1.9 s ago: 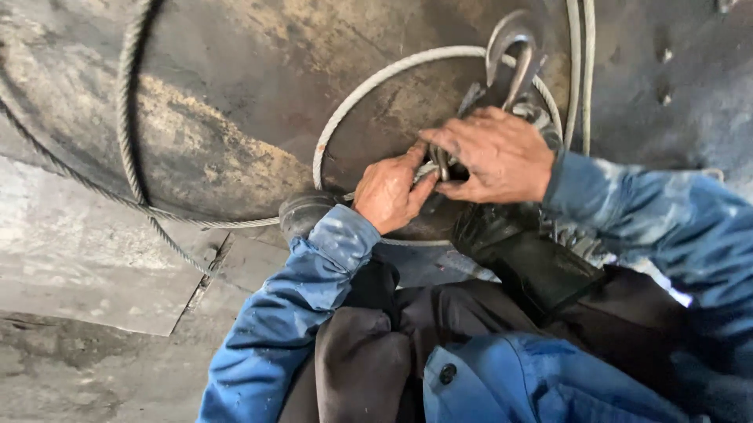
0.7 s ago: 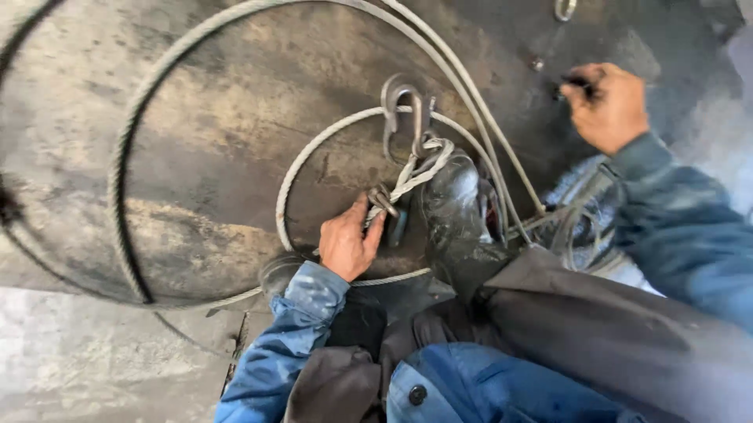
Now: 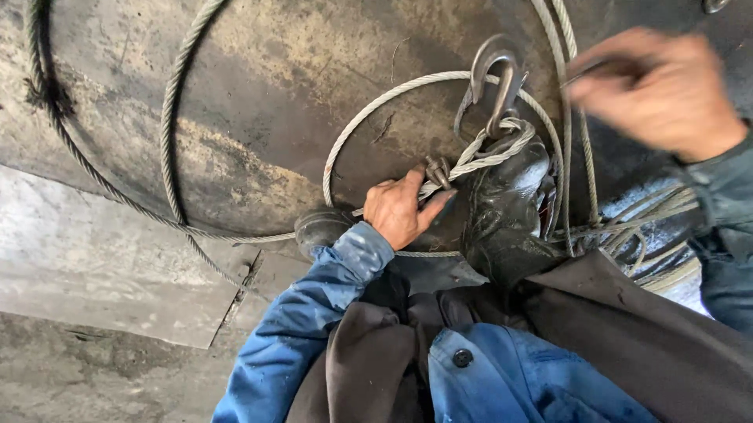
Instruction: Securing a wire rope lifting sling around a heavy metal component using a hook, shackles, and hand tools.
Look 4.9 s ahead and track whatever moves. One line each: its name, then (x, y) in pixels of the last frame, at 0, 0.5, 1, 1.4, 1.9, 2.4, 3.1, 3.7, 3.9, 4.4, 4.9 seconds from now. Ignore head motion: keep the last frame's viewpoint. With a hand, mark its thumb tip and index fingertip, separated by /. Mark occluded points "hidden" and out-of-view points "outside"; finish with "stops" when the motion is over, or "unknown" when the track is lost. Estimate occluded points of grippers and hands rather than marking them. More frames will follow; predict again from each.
steel lifting hook: (504, 71) (538, 50) (533, 47) (528, 50) (529, 41) (525, 47) (531, 44) (512, 53) (509, 52) (501, 73) (509, 67)
steel U-bolt: (714, 5) (714, 5) (714, 5) (714, 5) (714, 5) (714, 5) (714, 5) (714, 5) (714, 5) (714, 5) (603, 174)
hex nut: (521, 131) (426, 156) (423, 156) (422, 157) hidden hidden (423, 158) (420, 148) (420, 148) (414, 156) (419, 155)
left hand: (451, 197)/(424, 168) (450, 190)/(423, 174) (450, 190)/(424, 180) (450, 190)/(424, 171) (449, 189)/(423, 171) (447, 188)/(421, 175) (449, 190)/(422, 178) (446, 185)/(417, 170) (445, 187)/(414, 169) (444, 192)/(411, 183) (448, 192)/(414, 182)
right hand: (583, 94)/(582, 72) (424, 152)/(420, 145) (419, 158)/(431, 146) (418, 157)/(424, 148) (422, 155)/(423, 147) (416, 159)/(428, 147) (418, 162)/(419, 153) (466, 175)/(441, 139) (459, 180)/(435, 143) (684, 30)/(729, 8) (600, 139)/(601, 136)

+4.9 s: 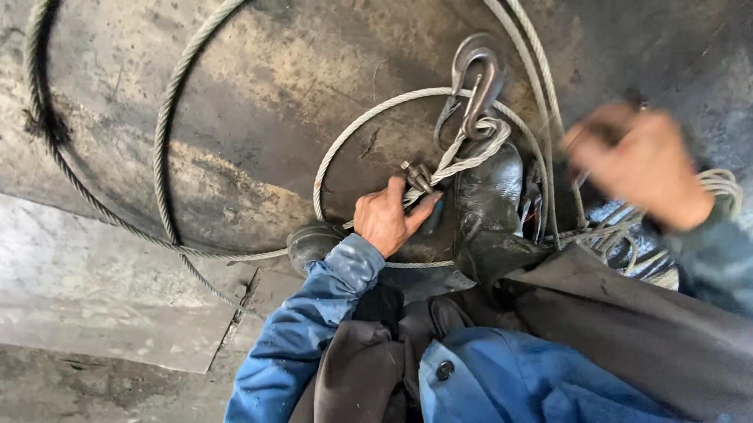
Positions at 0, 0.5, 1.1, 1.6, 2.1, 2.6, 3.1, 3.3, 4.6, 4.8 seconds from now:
steel wire rope: (447, 169) (437, 171) (414, 193) (414, 195) (413, 194) (419, 193) (421, 193) (421, 191) (423, 193) (459, 176)
steel U-bolt: (582, 174) (439, 157) (430, 170) (434, 167) (439, 177) stops
hex nut: (405, 166) (405, 163) (407, 162) (411, 164) (415, 162) (420, 167) (416, 167) (414, 160) hidden hidden
left hand: (435, 200)/(401, 193) (434, 196)/(402, 187) (437, 200)/(405, 188) (435, 205)/(406, 191) (425, 201)/(413, 190) (422, 204)/(416, 191) stops
right hand: (576, 140)/(578, 137) (446, 182)/(470, 173) (433, 183)/(421, 160) (426, 188)/(414, 157) (447, 194)/(430, 160) (441, 199)/(433, 166) (443, 200)/(434, 167) (442, 202)/(437, 160) (431, 181)/(427, 157) (420, 164)/(413, 163)

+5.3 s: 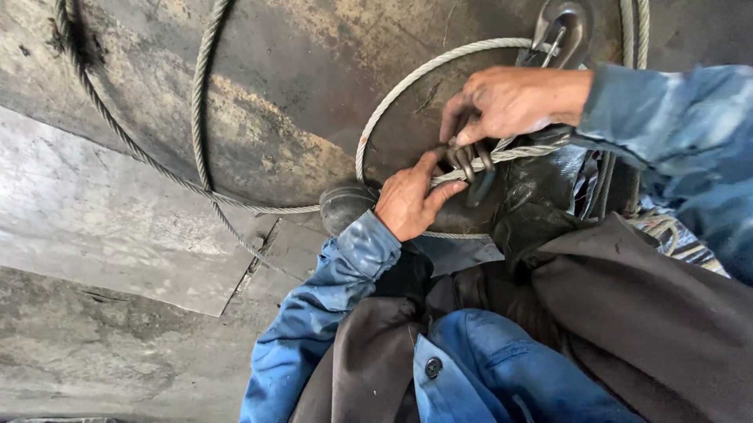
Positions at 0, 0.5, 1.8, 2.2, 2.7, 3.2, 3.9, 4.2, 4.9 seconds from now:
steel lifting hook: (565, 33) (564, 39) (565, 43) (560, 53) (556, 64) (555, 64) (562, 56) (560, 56) (568, 47)
steel wire rope: (504, 154) (503, 159) (479, 163) (473, 168) (471, 170) (469, 170) (471, 169) (470, 165) (501, 169)
wire rope clamp with saddle: (462, 162) (463, 165) (458, 156) (453, 161) (451, 162) (447, 163) (450, 165) (448, 162) (452, 167)
steel U-bolt: (484, 157) (479, 163) (469, 154) (464, 155) hidden hidden (462, 157) (461, 156) (482, 170)
left hand: (463, 188)/(445, 156) (462, 188)/(438, 166) (455, 184)/(441, 158) (455, 186)/(437, 157) (453, 187)/(434, 163) (466, 196)/(429, 162) (462, 193)/(432, 164) (462, 188)/(433, 163) (468, 194)/(439, 163)
right hand: (459, 148)/(453, 143) (460, 156)/(464, 152) (482, 187)/(459, 122) (465, 194)/(464, 137) (464, 194)/(474, 149) (475, 181)/(466, 148) (474, 181)/(473, 147) (469, 180)/(470, 145) (443, 146)/(450, 140)

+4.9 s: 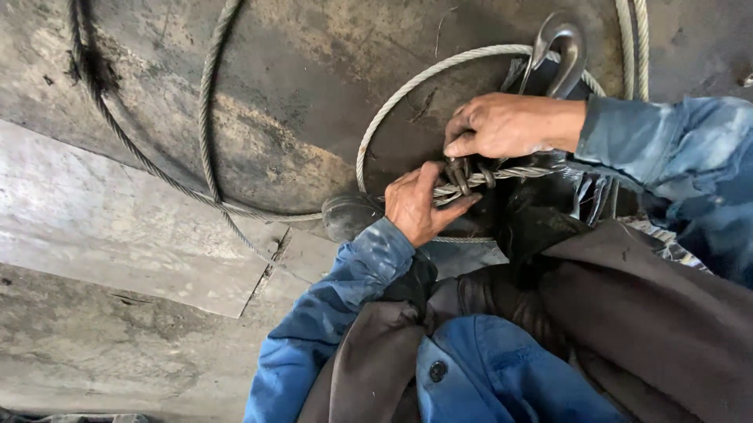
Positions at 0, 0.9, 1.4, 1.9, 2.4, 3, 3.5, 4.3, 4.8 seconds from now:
steel lifting hook: (566, 52) (568, 61) (566, 55) (568, 57) (565, 47) (559, 49) (547, 59) stops
steel wire rope: (506, 174) (507, 172) (496, 148) (497, 151) (491, 143) (486, 142) (478, 133) stops
wire rope clamp with saddle: (458, 174) (464, 175) (446, 165) (450, 168) (450, 158) (446, 158) (447, 170) (448, 168) (454, 167)
steel U-bolt: (487, 176) (490, 175) (468, 161) (469, 166) (474, 159) (468, 157) (468, 159) (459, 154) (466, 158)
left hand: (474, 200)/(444, 171) (481, 200)/(447, 177) (470, 184)/(432, 177) (473, 184)/(441, 172) (473, 181)/(436, 172) (452, 167)/(437, 162) (440, 163)/(450, 171) (430, 158)/(453, 168) (449, 170)/(452, 180)
right hand: (447, 154)/(456, 147) (445, 158)/(455, 142) (551, 166)/(548, 156) (490, 186)/(483, 158) (496, 179)/(493, 161) (495, 165)/(481, 140) (485, 166)/(472, 128) (485, 170)/(478, 134) (483, 173)/(466, 121)

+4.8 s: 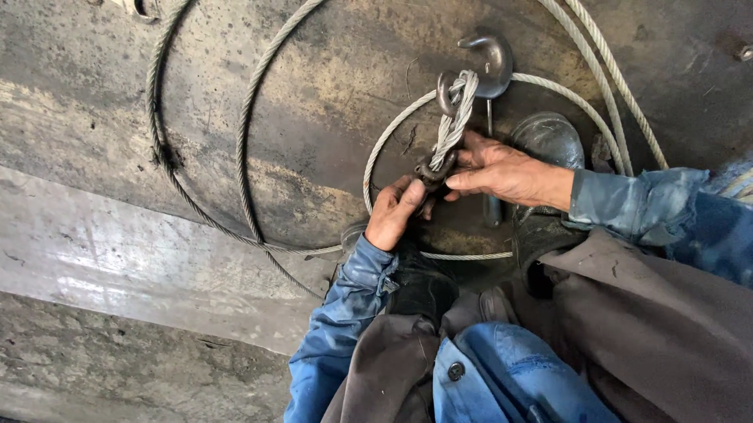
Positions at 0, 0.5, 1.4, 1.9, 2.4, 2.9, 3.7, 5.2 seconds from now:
steel lifting hook: (489, 71) (492, 75) (486, 72) (481, 71) (482, 70) (481, 76) (472, 67) (468, 69)
steel wire rope: (445, 143) (447, 144) (428, 142) (425, 141) (425, 134) (417, 133) (403, 119) (394, 118)
wire rope clamp with saddle: (428, 181) (431, 185) (422, 180) (425, 179) (426, 176) (421, 173) (423, 164) (419, 163)
steel U-bolt: (437, 172) (440, 174) (434, 163) (427, 162) (424, 153) (425, 145) (415, 134) (409, 131)
hex nut: (746, 53) (746, 53) (746, 53) (746, 53) (746, 53) (746, 53) (746, 53) (431, 165)
left hand: (421, 185)/(431, 193) (416, 183)/(430, 194) (407, 176)/(419, 176) (407, 172)/(418, 177) (403, 170)/(417, 177) (407, 173)/(418, 158) (406, 165)/(412, 162) (401, 155)/(411, 177)
right hand: (451, 182)/(434, 138) (452, 186)/(437, 134) (436, 191)/(446, 154) (447, 168)/(442, 155) (445, 177)/(443, 154) (436, 171)/(436, 159) (449, 181)/(437, 146) (434, 176)/(432, 156)

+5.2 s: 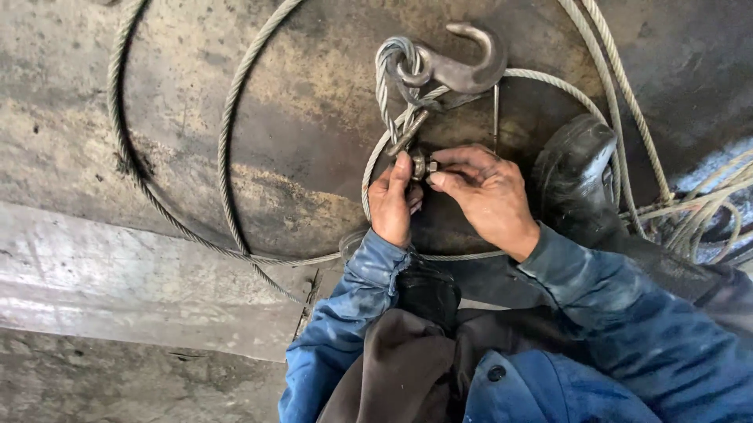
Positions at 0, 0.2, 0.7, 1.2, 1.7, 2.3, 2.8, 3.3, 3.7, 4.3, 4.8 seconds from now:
left hand: (400, 158)/(411, 179) (401, 159)/(411, 182) (404, 158)/(416, 181) (406, 161)/(421, 175) (406, 161)/(420, 178) (413, 161)/(427, 168) (412, 161)/(427, 169) (410, 163)/(423, 175) (406, 160)/(418, 174) (402, 160)/(414, 174) (401, 158)/(411, 178)
right hand: (437, 179)/(434, 159) (440, 173)/(435, 161) (441, 164)/(441, 164) (438, 181)/(438, 163) (436, 172)/(441, 160) (440, 174)/(447, 156) (439, 179)/(446, 162) (436, 179)/(442, 162) (435, 179)/(444, 157) (431, 177)/(436, 158) (434, 171)/(440, 156)

